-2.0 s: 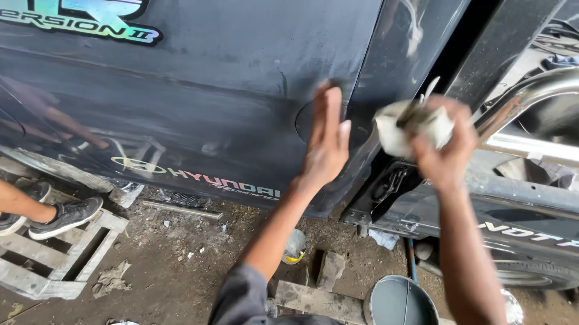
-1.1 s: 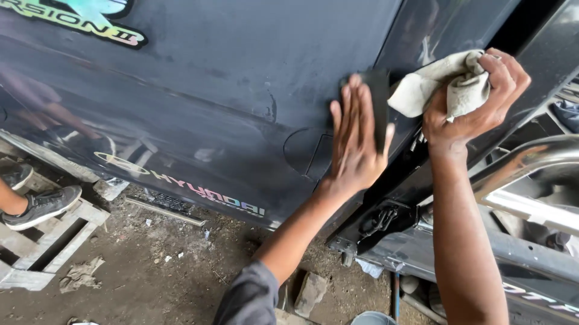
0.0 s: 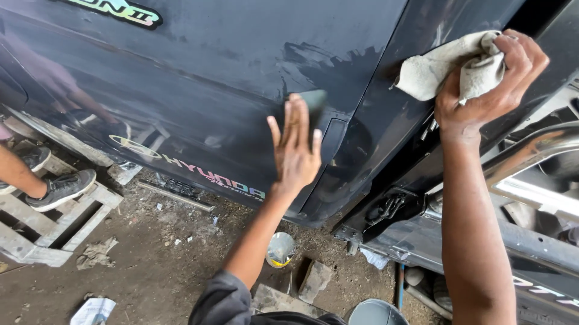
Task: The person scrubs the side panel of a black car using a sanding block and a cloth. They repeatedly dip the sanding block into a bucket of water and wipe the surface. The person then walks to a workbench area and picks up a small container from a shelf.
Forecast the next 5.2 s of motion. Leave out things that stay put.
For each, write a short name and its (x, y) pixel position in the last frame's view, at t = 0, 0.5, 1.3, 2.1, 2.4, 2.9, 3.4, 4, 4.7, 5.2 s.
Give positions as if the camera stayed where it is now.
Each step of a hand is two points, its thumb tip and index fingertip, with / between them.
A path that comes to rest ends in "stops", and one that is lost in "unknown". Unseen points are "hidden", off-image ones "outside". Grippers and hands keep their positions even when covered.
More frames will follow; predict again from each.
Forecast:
gray-green sandpaper pad: (308, 110) (281, 192) (258, 210) (354, 141) (319, 195) (298, 243) (273, 245) (152, 23) outside outside
off-white cloth: (452, 67) (388, 98) (316, 132) (374, 272) (362, 257) (324, 155) (324, 210) (330, 87) (303, 12) (305, 9)
left hand: (321, 132)/(303, 102) (281, 201)/(284, 184) (262, 216)/(255, 201) (335, 175)/(341, 139) (311, 211)/(312, 183) (298, 254)/(290, 234) (268, 249)/(267, 236) (166, 54)/(145, 14) (184, 12)/outside outside

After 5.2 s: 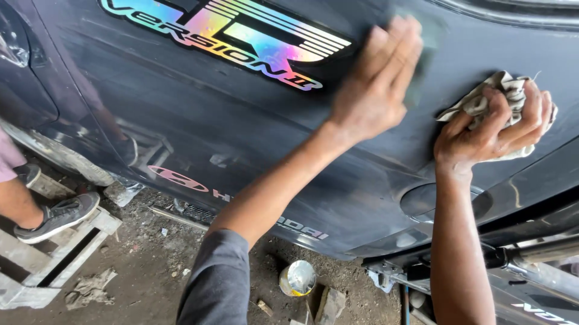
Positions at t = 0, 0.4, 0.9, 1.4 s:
gray-green sandpaper pad: (418, 52) (374, 17) (281, 208) (296, 246)
off-white cloth: (499, 110) (500, 112) (492, 61) (338, 42)
left hand: (384, 70)/(392, 22) (388, 62)/(386, 7) (279, 214)/(282, 193) (288, 254)/(296, 248)
right hand: (481, 106)/(488, 93) (478, 105)/(486, 93) (469, 65)/(507, 31) (349, 78)/(326, 53)

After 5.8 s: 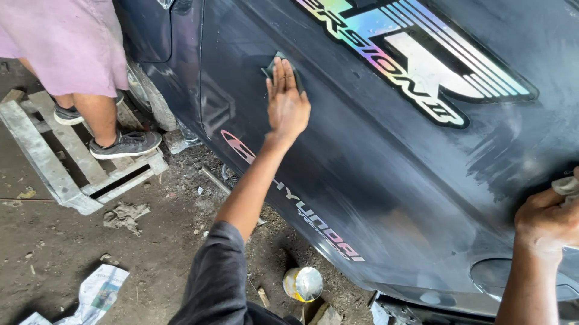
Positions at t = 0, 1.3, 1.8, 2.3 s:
gray-green sandpaper pad: (281, 71) (344, 179) (415, 178) (495, 178)
off-white cloth: hidden (332, 232) (258, 61) (348, 190)
left hand: (297, 84)/(277, 57) (323, 212)/(336, 207) (289, 85)/(275, 48) (349, 182)/(350, 177)

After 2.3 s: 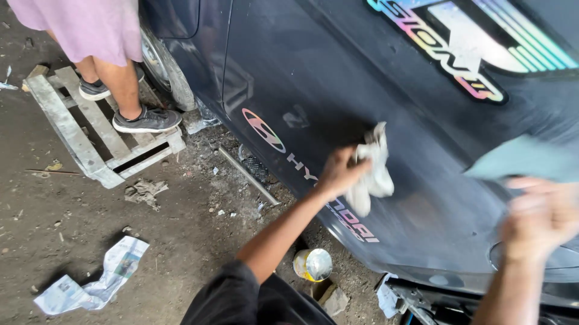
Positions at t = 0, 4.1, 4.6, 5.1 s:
gray-green sandpaper pad: (525, 161) (249, 34) hidden hidden
off-white cloth: (371, 172) hidden (364, 72) (281, 96)
left hand: (373, 164)/(373, 159) (255, 48)/(243, 24) (217, 260)/(207, 239) (196, 280)/(185, 264)

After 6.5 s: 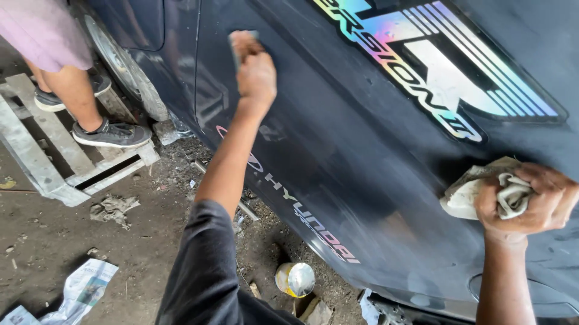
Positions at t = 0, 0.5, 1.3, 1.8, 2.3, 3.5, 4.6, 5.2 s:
gray-green sandpaper pad: (242, 48) (241, 50) (224, 42) (220, 44) (264, 51) (253, 55) (226, 59) (223, 47)
left hand: (257, 56)/(244, 33) (251, 50)/(230, 34) (254, 53)/(250, 48) (236, 64)/(218, 41) (275, 53)/(261, 28) (269, 58)/(253, 39) (242, 68)/(227, 41) (232, 62)/(217, 36)
right hand: (494, 181)/(514, 184) (504, 186)/(521, 182) (506, 184)/(521, 178) (503, 172)/(517, 175) (502, 177)/(516, 178) (507, 180)/(521, 176) (513, 186)/(524, 180) (505, 177)/(514, 181)

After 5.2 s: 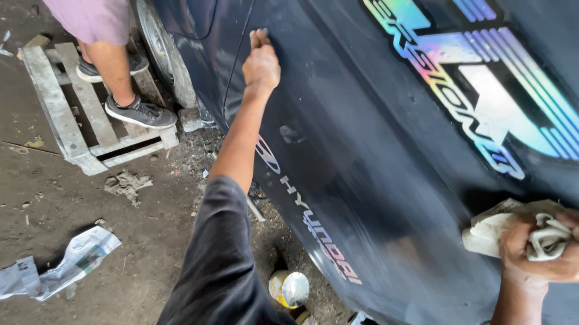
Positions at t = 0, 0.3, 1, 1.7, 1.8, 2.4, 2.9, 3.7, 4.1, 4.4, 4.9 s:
gray-green sandpaper pad: (261, 40) (285, 71) (278, 67) (282, 68) (260, 38) (276, 72) (257, 36) (265, 43) (280, 41) (294, 45) (301, 45)
off-white cloth: (516, 230) (518, 225) stops
left hand: (267, 56)/(257, 28) (292, 86)/(284, 54) (283, 78)/(275, 44) (288, 78)/(277, 49) (274, 54)/(261, 21) (283, 80)/(276, 44) (267, 63)/(259, 27) (281, 60)/(267, 27) (298, 47)/(288, 19) (312, 65)/(309, 30) (315, 57)/(310, 25)

